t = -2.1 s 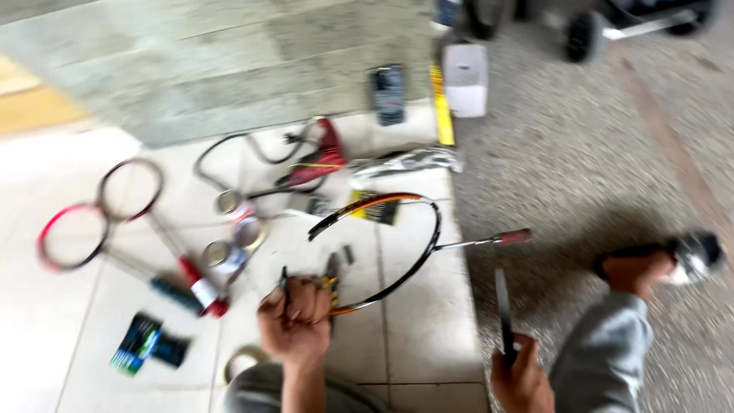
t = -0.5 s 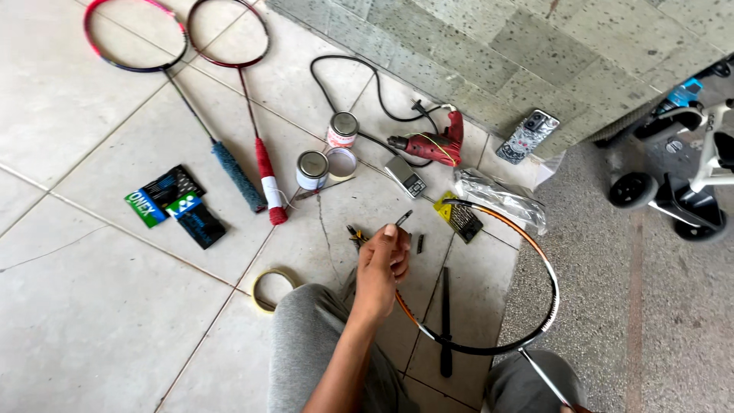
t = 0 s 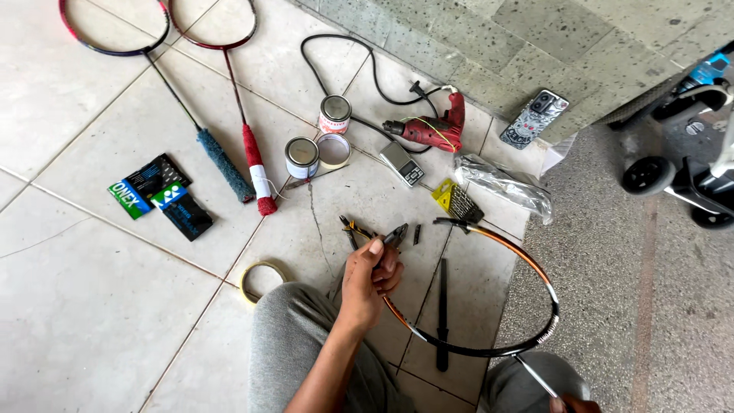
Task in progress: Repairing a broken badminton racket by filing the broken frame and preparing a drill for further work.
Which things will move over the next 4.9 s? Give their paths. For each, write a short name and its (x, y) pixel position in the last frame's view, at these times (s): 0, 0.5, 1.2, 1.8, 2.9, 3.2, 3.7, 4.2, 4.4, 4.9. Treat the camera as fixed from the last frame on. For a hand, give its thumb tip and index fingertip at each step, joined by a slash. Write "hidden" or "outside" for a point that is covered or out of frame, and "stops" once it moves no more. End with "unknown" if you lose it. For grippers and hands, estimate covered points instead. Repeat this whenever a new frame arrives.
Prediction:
broken orange and black badminton racket: (505, 342) (506, 319) (268, 133) (237, 133) (257, 138) stops
red corded electric drill: (436, 130) (436, 130) (436, 130) (436, 130) (506, 124) (527, 230) (488, 254) (406, 275) (407, 274) (388, 300)
red chuck key on green string: hidden hidden hidden hidden (506, 77) (496, 121) (481, 190) (467, 251) (505, 246) (484, 252)
large yellow and black pliers: (392, 240) (392, 240) (392, 240) (392, 240) (395, 244) (394, 238) (330, 222) stops
small yellow and black cutting pliers: (353, 229) (353, 229) (353, 229) (353, 229) (355, 223) (354, 227) (309, 199) stops
left hand: (381, 244)/(388, 269) (336, 237)/(371, 206) (324, 214)/(322, 199) (272, 215)/(277, 212) (395, 257)/(385, 226) (386, 273)/(405, 244) (410, 242)/(401, 221) (417, 269)/(412, 243) (444, 305)/(430, 270) (453, 282)/(433, 276)
right hand: (551, 409)/(554, 401) (558, 385)/(559, 385) (484, 271)/(480, 295) (461, 259)/(456, 243) (477, 129)/(515, 101) (519, 234)/(544, 220) (480, 259)/(502, 237) (468, 257)/(455, 252) (503, 242)/(492, 247) (475, 244)/(472, 256)

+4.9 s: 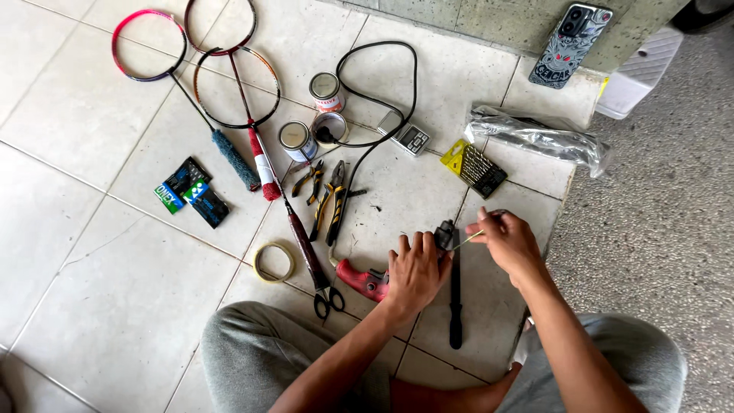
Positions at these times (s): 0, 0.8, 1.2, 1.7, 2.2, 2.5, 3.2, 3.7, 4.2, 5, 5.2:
red corded electric drill: (390, 275) (388, 266) (380, 262) stops
yellow and black drill bit case: (474, 168) (465, 168) (416, 202) (437, 217) (476, 238) (510, 262) (551, 281) (544, 243) (451, 166) (449, 176) (449, 176)
thin steel drill bit: hidden hidden hidden hidden hidden hidden hidden (658, 269) outside (659, 287) (587, 267)
red chuck key on green string: (493, 218) (465, 227) stops
left hand: (453, 254)/(430, 248) (411, 220)/(386, 210) (393, 208)/(436, 201) (415, 218)/(443, 219) (457, 232)/(478, 244) (495, 250)/(513, 266) (544, 260)/(561, 283) (547, 248)/(543, 248) (458, 174)/(440, 175) (631, 294)/(633, 290) (579, 291)/(575, 282)
right hand: (477, 209)/(477, 224) (462, 200)/(490, 166) (406, 247)/(438, 204) (458, 227)/(449, 200) (523, 248)/(520, 241) (558, 266)/(558, 267) (598, 276)/(598, 282) (689, 263)/(674, 262) outside (689, 272)/(694, 289) (600, 245)/(607, 261)

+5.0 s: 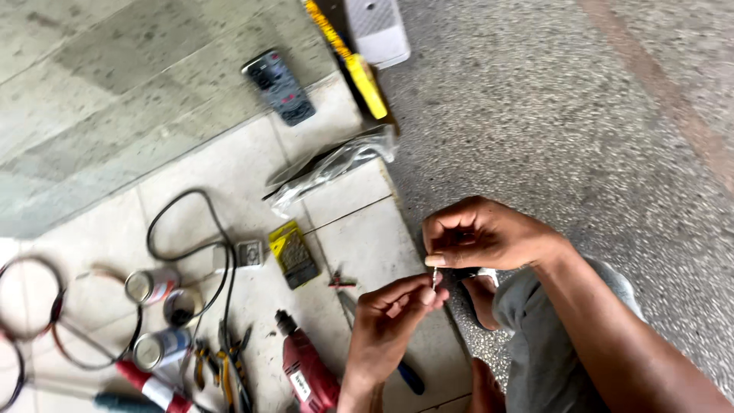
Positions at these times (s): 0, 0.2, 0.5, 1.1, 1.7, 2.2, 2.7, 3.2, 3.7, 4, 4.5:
red corded electric drill: (305, 369) (305, 369) (305, 369) (296, 391) (290, 398) (287, 401) (289, 400) (283, 403) (284, 406) (290, 406) (300, 405)
thin steel drill bit: (435, 276) (382, 305) (257, 349) (234, 356) (208, 364) (207, 368) (202, 370) (205, 368) (208, 368) (213, 368) (220, 365)
left hand: (430, 293)/(437, 277) (397, 325)/(393, 314) (254, 352)/(252, 348) (218, 358)/(225, 352) (203, 363)/(208, 356) (204, 369)/(207, 362) (201, 370)/(204, 364) (205, 370)/(207, 362) (210, 374)/(215, 365) (215, 374)/(220, 363) (223, 370)/(223, 360)
right hand: (427, 264)/(448, 266) (366, 289)/(385, 292) (294, 298)/(299, 292) (252, 362)/(257, 344) (263, 367)/(253, 356) (264, 371)/(250, 364) (264, 373)/(251, 368) (256, 379)/(247, 366) (252, 392)/(246, 368) (258, 395)/(255, 380) (262, 397)/(274, 363)

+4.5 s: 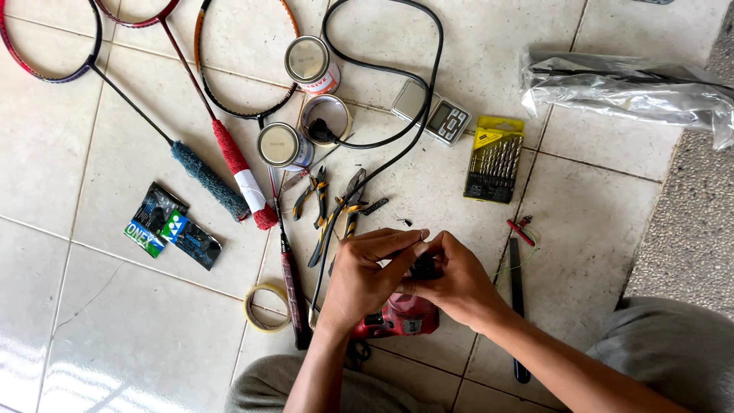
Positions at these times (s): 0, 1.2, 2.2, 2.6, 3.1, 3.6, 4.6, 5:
red corded electric drill: (406, 310) (405, 309) (409, 308) (418, 299) (414, 299) (408, 298) (416, 299) (419, 305)
thin steel drill bit: (420, 239) (421, 229) (420, 212) (418, 202) (421, 202) (417, 211) (414, 225) (422, 235)
red chuck key on green string: (521, 231) (521, 231) (521, 224) (522, 198) (487, 209) (448, 243) (446, 253) (451, 259)
left hand: (421, 247)/(429, 236) (420, 238)/(426, 226) (426, 250)/(419, 237) (431, 238)/(428, 220) (439, 249)/(423, 218) (434, 256)/(424, 219) (432, 262)/(425, 224) (435, 270)/(433, 232)
right hand: (395, 285)/(416, 257) (403, 291)/(403, 263) (514, 224)/(532, 221) (525, 206)/(529, 195) (489, 223)/(486, 196) (452, 247)/(451, 233) (452, 252)/(443, 245) (453, 255)/(440, 249)

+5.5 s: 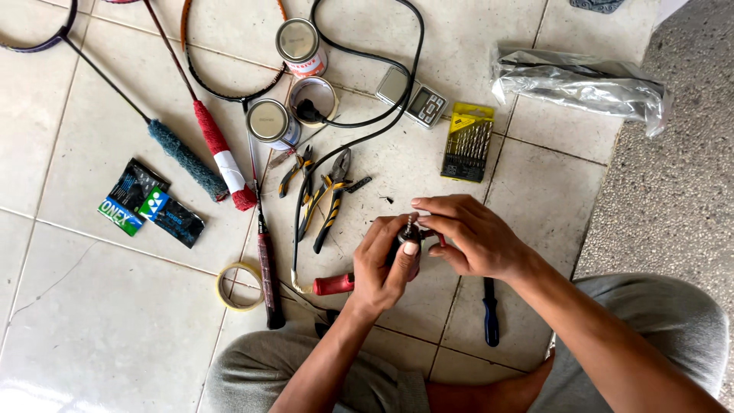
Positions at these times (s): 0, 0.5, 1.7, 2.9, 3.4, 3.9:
red corded electric drill: (390, 266) (389, 268) (388, 281) (393, 249) (393, 241) hidden
red chuck key on green string: (434, 235) (440, 245) (447, 263) (513, 201) hidden hidden
left hand: (410, 241)/(413, 213) (412, 252)/(419, 228) (437, 282)/(425, 251) (426, 165)/(416, 169) (319, 117)/(294, 121) (454, 60)/(466, 81)
right hand: (426, 252)/(417, 218) (447, 268)/(424, 230) (458, 245)/(443, 276) (511, 199)/(516, 211) (496, 218)/(510, 220) (552, 108)/(548, 88)

